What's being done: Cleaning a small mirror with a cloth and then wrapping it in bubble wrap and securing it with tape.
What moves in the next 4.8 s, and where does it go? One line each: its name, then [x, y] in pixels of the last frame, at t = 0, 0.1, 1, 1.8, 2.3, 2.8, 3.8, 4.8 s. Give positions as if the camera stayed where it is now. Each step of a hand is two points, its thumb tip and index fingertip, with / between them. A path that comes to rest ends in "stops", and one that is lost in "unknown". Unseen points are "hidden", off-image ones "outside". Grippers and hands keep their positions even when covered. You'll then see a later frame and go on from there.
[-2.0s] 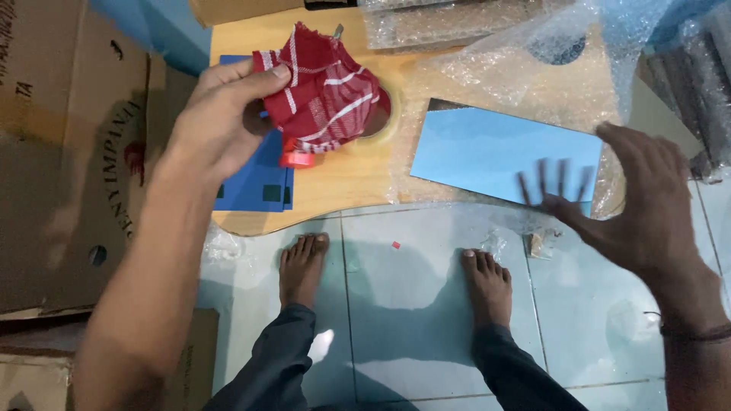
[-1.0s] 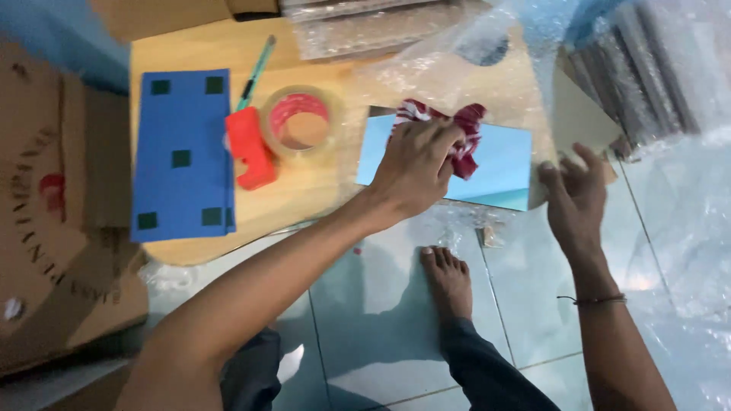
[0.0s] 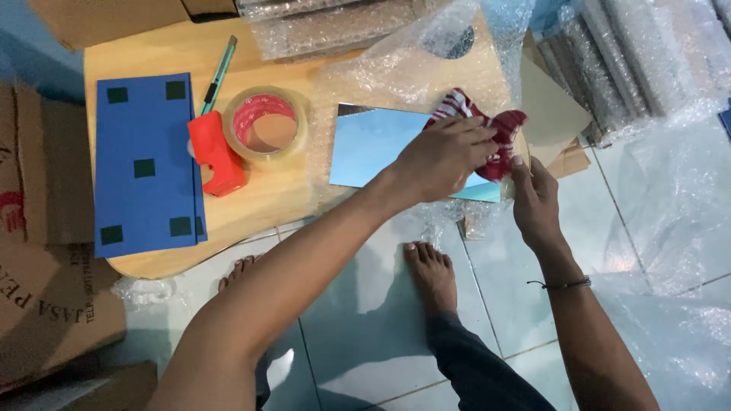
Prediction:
red and white checked cloth: [480, 135] [480, 144] [453, 137] [437, 138] [430, 141] [397, 121] [416, 170] [369, 157]
left hand: [478, 162]/[499, 154] [478, 178]/[494, 172] [458, 164]/[468, 160] [438, 161]/[444, 156] [432, 161]/[432, 157] [400, 135]/[406, 124] [427, 181]/[429, 169] [382, 176]/[390, 163]
right hand: [523, 161]/[505, 164] [523, 161]/[504, 163] [516, 158]/[501, 168] [516, 159]/[502, 169] [515, 160]/[501, 171] [518, 161]/[504, 178] stops

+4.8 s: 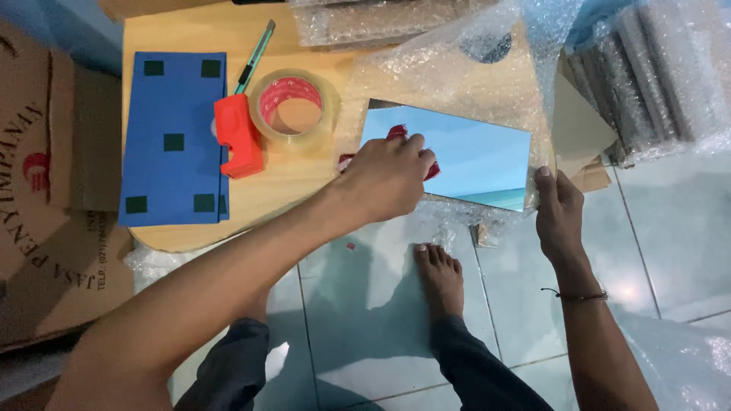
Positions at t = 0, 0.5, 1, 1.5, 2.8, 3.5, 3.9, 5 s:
red and white checked cloth: [397, 151] [376, 152] [357, 142] [369, 132] [386, 132] [379, 117] [409, 154] [460, 130]
left hand: [409, 171]/[417, 158] [398, 167]/[405, 162] [388, 161]/[391, 157] [387, 150]/[388, 146] [381, 152]/[386, 141] [385, 143]/[388, 132] [427, 164]/[432, 158] [499, 185]/[497, 138]
right hand: [547, 167]/[529, 186] [550, 166]/[532, 184] [588, 199]/[557, 219] [420, 280]/[414, 248] [424, 284]/[419, 246] [405, 327]/[410, 313] [404, 313]/[411, 302] [404, 310]/[408, 302]

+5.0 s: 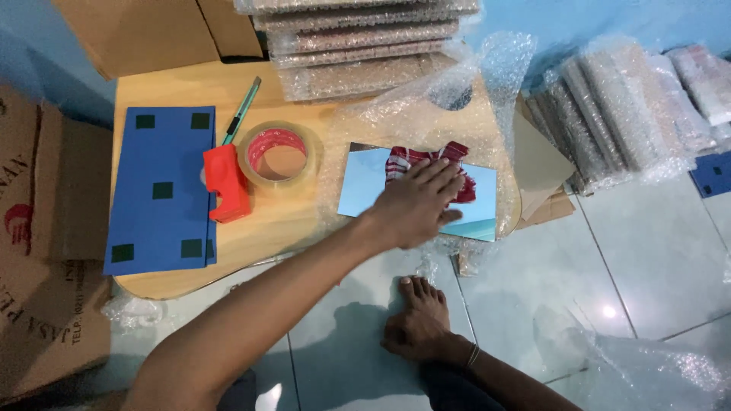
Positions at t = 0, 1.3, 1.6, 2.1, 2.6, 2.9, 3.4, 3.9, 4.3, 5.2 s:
red and white checked cloth: [429, 169] [414, 180] [380, 200] [364, 179] [371, 195] [350, 181] [374, 165] [396, 178] [429, 162] [465, 188]
left hand: [467, 217]/[462, 175] [462, 229]/[443, 180] [425, 258]/[408, 199] [420, 228]/[391, 175] [421, 251]/[398, 197] [368, 208]/[375, 197] [391, 179]/[392, 197] [422, 200]/[431, 203] [448, 183]/[456, 189] [481, 204]/[490, 215]
right hand: [389, 342]/[392, 334] [388, 338]/[391, 330] [387, 337]/[390, 328] [387, 338]/[391, 328] [387, 334]/[393, 316] [388, 338]/[392, 331] stops

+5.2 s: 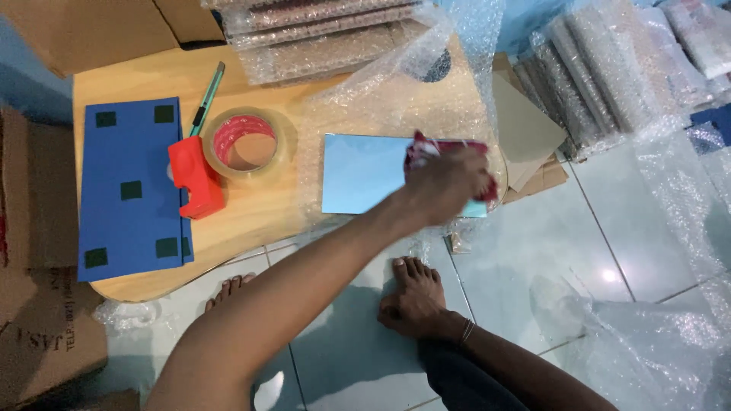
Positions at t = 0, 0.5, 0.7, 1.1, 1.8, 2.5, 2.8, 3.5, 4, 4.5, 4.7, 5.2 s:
red and white checked cloth: [449, 166] [451, 168] [424, 148] [412, 163] [355, 146] [352, 164] [338, 146] [372, 163] [398, 161] [422, 144] [436, 158] [442, 178]
left hand: [466, 181]/[476, 192] [456, 196]/[468, 200] [428, 176]/[446, 177] [425, 193]/[430, 197] [377, 184]/[371, 191] [369, 198]/[374, 202] [358, 176]/[363, 178] [386, 191]/[397, 199] [408, 188]/[420, 197] [444, 169]/[447, 175] [458, 181]/[462, 187] [454, 201]/[461, 208]
right hand: [385, 315]/[389, 310] [416, 270]/[410, 279] [501, 234]/[471, 242] [480, 203]/[475, 215] [485, 202]/[488, 213] [488, 198]/[491, 214] [486, 201]/[487, 212] [481, 208]/[486, 213] [482, 207]/[486, 215] [486, 206]/[486, 210] [492, 200]/[488, 208] [490, 203]/[488, 216]

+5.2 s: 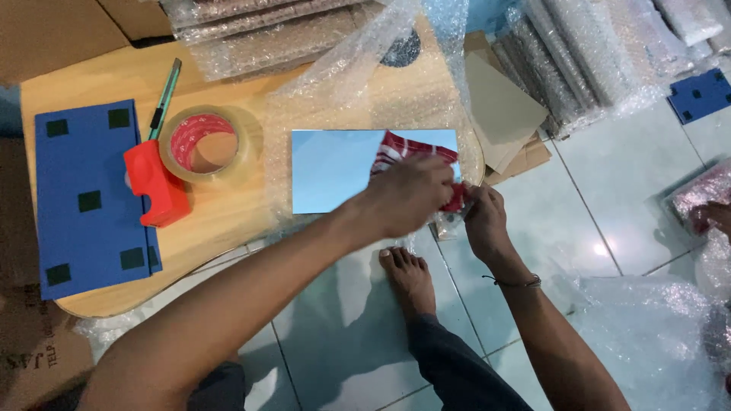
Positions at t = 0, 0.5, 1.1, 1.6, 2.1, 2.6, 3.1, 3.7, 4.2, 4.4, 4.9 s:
red and white checked cloth: [417, 166] [390, 145] [358, 130] [316, 136] [294, 173] [325, 181] [418, 174] [407, 125] [414, 151] [412, 158] [357, 121]
left hand: [431, 189]/[439, 195] [397, 163]/[407, 179] [368, 151]/[383, 162] [332, 161]/[344, 171] [313, 195]/[324, 190] [362, 198]/[365, 203] [469, 194]/[468, 208] [445, 138]/[450, 143] [450, 173]/[449, 178] [443, 186]/[446, 193] [377, 129]/[392, 129]
right hand: [470, 187]/[470, 201] [465, 183]/[466, 200] [464, 182]/[464, 200] [464, 182]/[464, 197] [470, 183]/[467, 198] [466, 179]/[460, 192] [467, 185]/[459, 201] [473, 184]/[463, 192] [467, 184]/[459, 193] stops

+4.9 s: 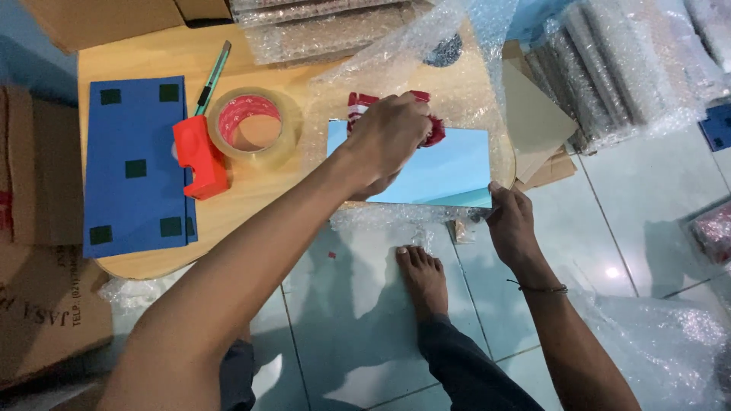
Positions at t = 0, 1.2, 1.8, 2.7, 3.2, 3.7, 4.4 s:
red and white checked cloth: [395, 116] [334, 172] [434, 172] [422, 121] [140, 73] [124, 148] [91, 169]
left hand: [414, 125]/[428, 126] [369, 196]/[363, 206] [483, 197]/[479, 209] [445, 120]/[439, 134] [167, 84]/[149, 59] [145, 152]/[125, 136] [344, 214]/[375, 130]
right hand: [495, 183]/[485, 192] [498, 184]/[482, 187] [496, 187]/[474, 189] [492, 185]/[476, 194] [506, 187]/[488, 185] [479, 214]/[473, 227] [466, 214]/[455, 120]

